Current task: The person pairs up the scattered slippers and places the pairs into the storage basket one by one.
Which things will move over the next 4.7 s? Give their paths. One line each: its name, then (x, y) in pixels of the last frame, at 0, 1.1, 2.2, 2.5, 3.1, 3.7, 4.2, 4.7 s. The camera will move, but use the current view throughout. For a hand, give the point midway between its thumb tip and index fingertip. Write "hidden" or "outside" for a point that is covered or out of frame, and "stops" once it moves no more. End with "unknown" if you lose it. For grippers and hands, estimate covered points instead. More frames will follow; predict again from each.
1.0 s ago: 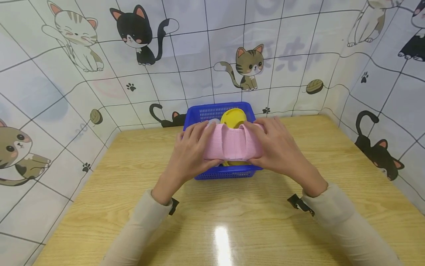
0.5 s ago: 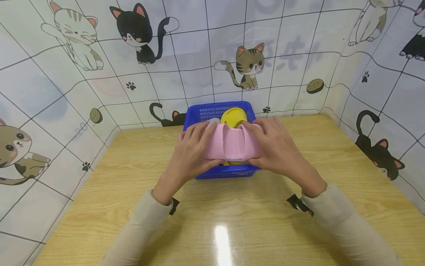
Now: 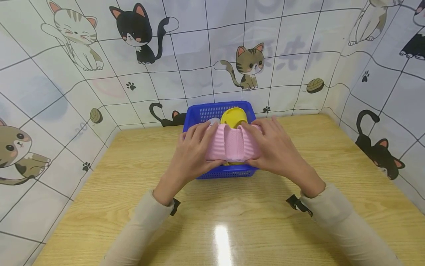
pair of pink slippers: (231, 143) (231, 144) (231, 143) (231, 143) (230, 142) (233, 136) (246, 126) (234, 123)
left hand: (224, 144) (230, 145) (231, 146) (230, 145) (229, 144) (213, 129) (189, 130) (189, 131)

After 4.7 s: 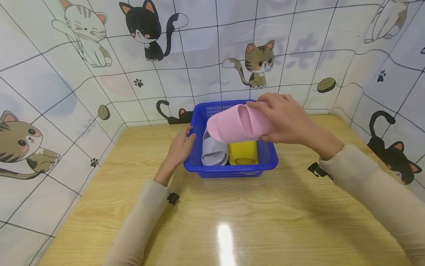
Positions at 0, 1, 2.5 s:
pair of pink slippers: (243, 123) (215, 135) (211, 137)
right hand: (256, 122) (217, 130) (267, 114)

